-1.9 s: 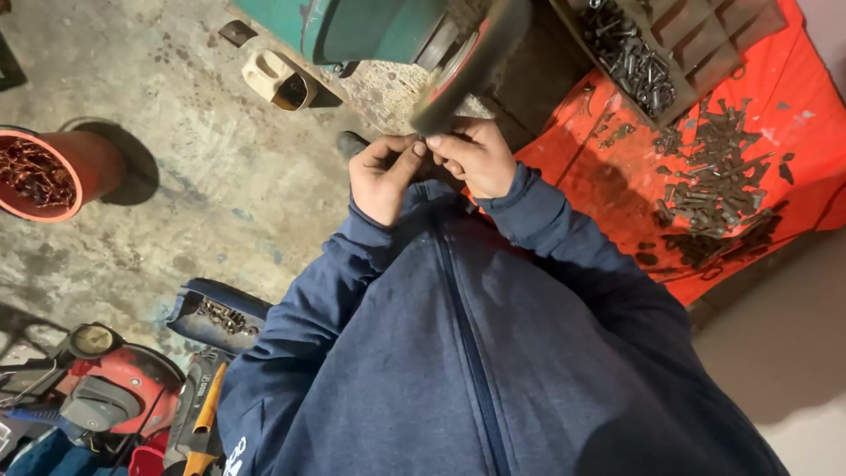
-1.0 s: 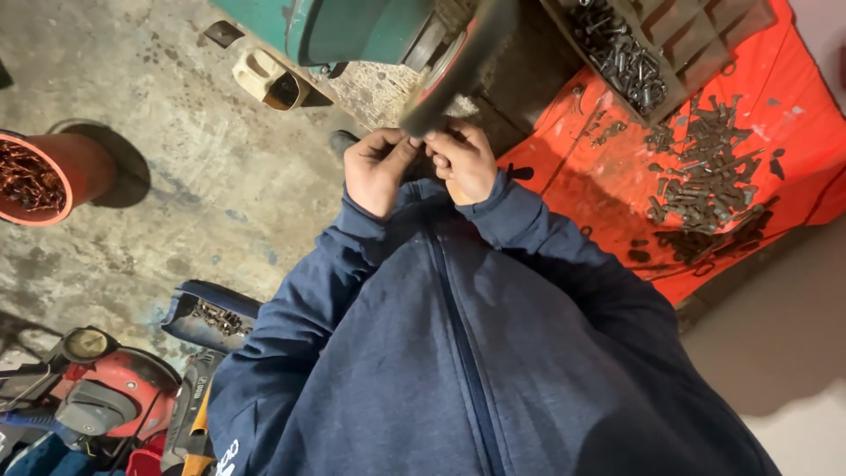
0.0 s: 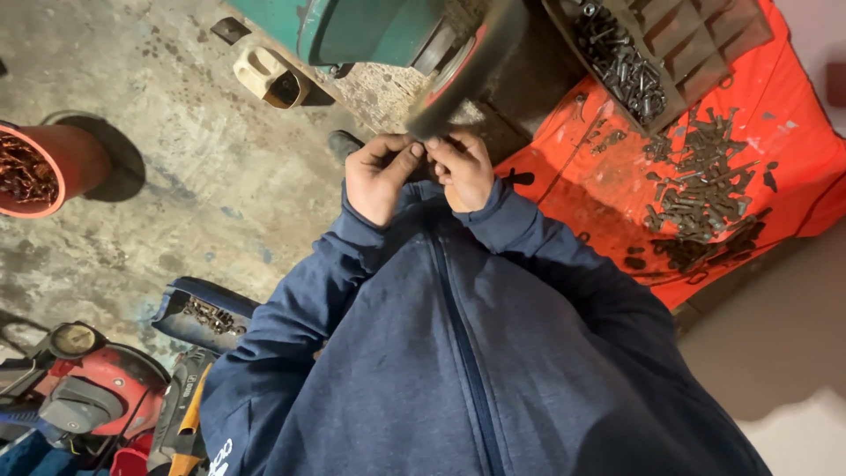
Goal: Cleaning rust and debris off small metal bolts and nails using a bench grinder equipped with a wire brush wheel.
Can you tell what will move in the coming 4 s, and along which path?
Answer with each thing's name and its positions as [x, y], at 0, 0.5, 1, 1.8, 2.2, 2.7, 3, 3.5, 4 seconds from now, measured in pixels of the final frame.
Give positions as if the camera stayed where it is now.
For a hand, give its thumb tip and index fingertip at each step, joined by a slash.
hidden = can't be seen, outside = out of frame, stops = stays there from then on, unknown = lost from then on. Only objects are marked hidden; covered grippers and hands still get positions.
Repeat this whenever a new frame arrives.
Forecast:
small metal bolt: [423, 141] [412, 158] [411, 160] [418, 140] [418, 139] [421, 139] [414, 144] [414, 152] [417, 159]
left hand: [415, 151]/[417, 146] [406, 166]/[409, 162] [409, 165]/[402, 159] [413, 151]/[418, 143] [411, 145]/[415, 142] [413, 139]/[412, 139] [409, 156]/[409, 147] [412, 163]/[419, 161] [414, 165]/[408, 171]
right hand: [432, 140]/[427, 141] [421, 161]/[432, 156] [420, 164]/[422, 154] [431, 138]/[424, 141] [430, 135]/[426, 136] [434, 134]/[432, 130] [428, 148]/[420, 149] [424, 159]/[423, 148] [426, 162]/[426, 155]

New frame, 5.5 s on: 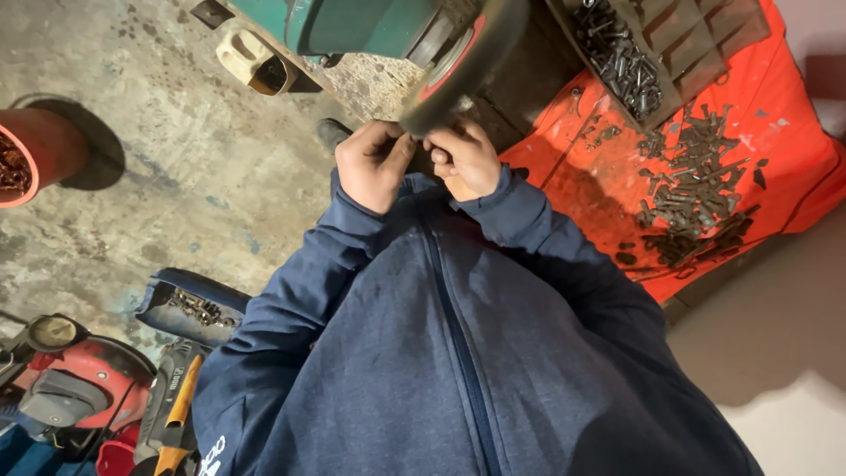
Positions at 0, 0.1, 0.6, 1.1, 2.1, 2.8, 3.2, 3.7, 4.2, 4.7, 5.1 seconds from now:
left hand: [409, 136]/[405, 137] [409, 135]/[405, 136] [407, 152]/[401, 149] [404, 161]/[401, 152] [408, 153]/[406, 145] [415, 136]/[419, 136] [409, 155]/[407, 148] [404, 159]/[405, 138] [413, 156]/[411, 138] stops
right hand: [432, 130]/[428, 129] [432, 129]/[430, 127] [426, 144]/[421, 142] [420, 159]/[422, 140] [426, 150]/[424, 149] [437, 127]/[436, 125] [423, 150]/[421, 150] [420, 143]/[415, 144] [428, 137]/[427, 139] [431, 136]/[427, 136] [438, 134]/[428, 139]

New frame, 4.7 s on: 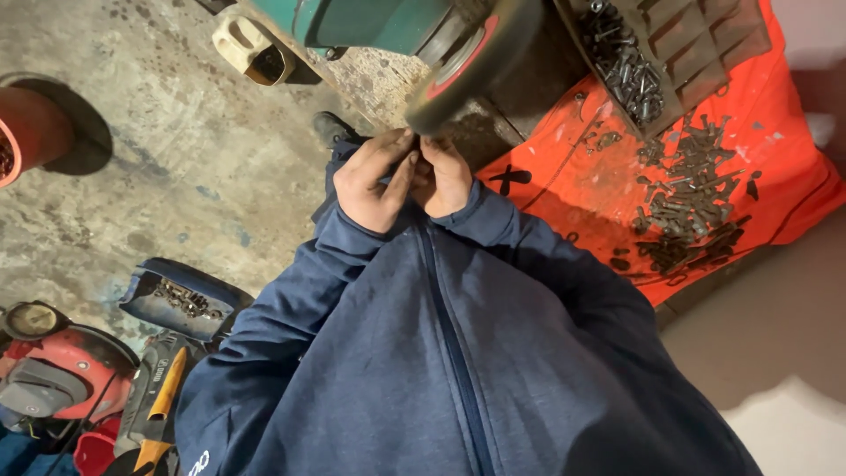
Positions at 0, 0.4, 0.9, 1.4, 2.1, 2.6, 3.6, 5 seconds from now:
left hand: [410, 156]/[407, 136] [414, 157]/[408, 136] [409, 161]/[404, 140] [403, 160]/[402, 150] [403, 157]/[398, 151] [408, 155]/[407, 150] stops
right hand: [427, 137]/[423, 137] [434, 135]/[424, 140] [428, 136]/[419, 144] [421, 154]/[419, 155] [418, 153]/[414, 158] [428, 145]/[427, 146] [429, 149]/[429, 155] [441, 149]/[439, 152]

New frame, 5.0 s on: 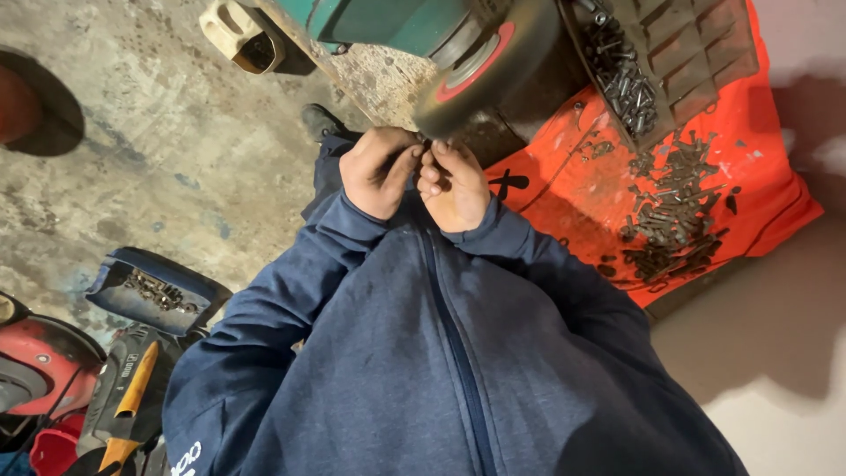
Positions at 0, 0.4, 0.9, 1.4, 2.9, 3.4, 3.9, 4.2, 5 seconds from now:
small metal bolt: [426, 143] [417, 144] [415, 142] [418, 142] [412, 141] [408, 144] [431, 169] [461, 185] hidden
left hand: [415, 148]/[412, 141] [410, 163]/[410, 145] [412, 153]/[409, 143] [415, 146]/[412, 139] [413, 147]/[409, 142] [407, 149]/[402, 140] [416, 165]/[419, 165] [447, 188]/[447, 188] [442, 201]/[439, 201]
right hand: [444, 143]/[441, 146] [426, 151]/[426, 155] [424, 150]/[426, 149] [427, 147]/[430, 146] [419, 146]/[425, 141] [417, 153]/[424, 150] [440, 174]/[442, 155] [476, 187]/[484, 178] [554, 102]/[561, 86]

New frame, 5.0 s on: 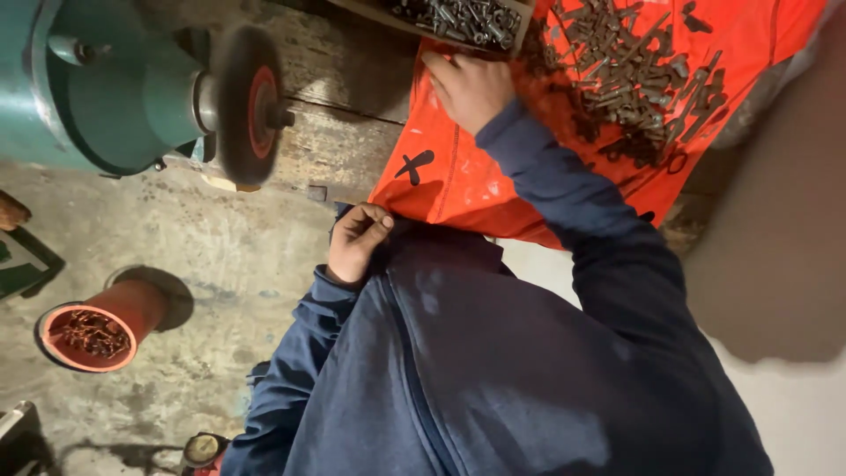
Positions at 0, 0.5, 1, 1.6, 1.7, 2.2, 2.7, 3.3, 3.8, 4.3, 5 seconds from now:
small rusty bolt: hidden hidden [417, 170] [413, 184] [410, 183] [398, 185] [365, 193] [302, 197] [308, 180] stops
left hand: [386, 221]/[386, 222] [386, 218]/[387, 219] [410, 179]/[417, 175] [407, 188]/[413, 184] [408, 190]/[412, 188] [393, 194]/[393, 188] [364, 206]/[362, 191] [299, 209]/[297, 198] [288, 193]/[293, 180] [284, 196]/[285, 186] [294, 196]/[290, 187]
right hand: [430, 76]/[426, 58] [434, 89]/[439, 80] [425, 170]/[419, 157] [416, 181]/[417, 170] [415, 181]/[418, 171] [454, 103]/[456, 106] [389, 188]/[382, 178] [315, 197]/[311, 191] [324, 173]/[321, 176] stops

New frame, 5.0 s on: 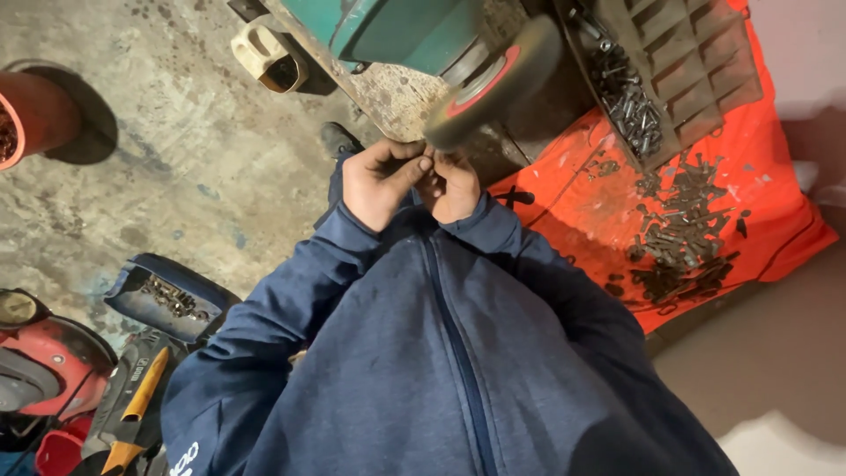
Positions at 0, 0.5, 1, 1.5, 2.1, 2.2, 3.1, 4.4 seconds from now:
small rusty bolt: [430, 155] [428, 154] [427, 157] [427, 160] [427, 157] [428, 157] [441, 184] [442, 167]
left hand: [424, 164]/[421, 152] [422, 161]/[420, 153] [422, 166]/[421, 157] [424, 169]/[430, 160] [422, 164]/[432, 158] [424, 165]/[432, 159] [430, 193]/[438, 176] [431, 201]/[433, 182]
right hand: [441, 150]/[437, 156] [438, 152]/[436, 153] [441, 156]/[440, 165] [435, 160]/[430, 161] [435, 156]/[434, 153] [435, 155]/[431, 153] [448, 186]/[451, 181] [447, 159]/[439, 150]

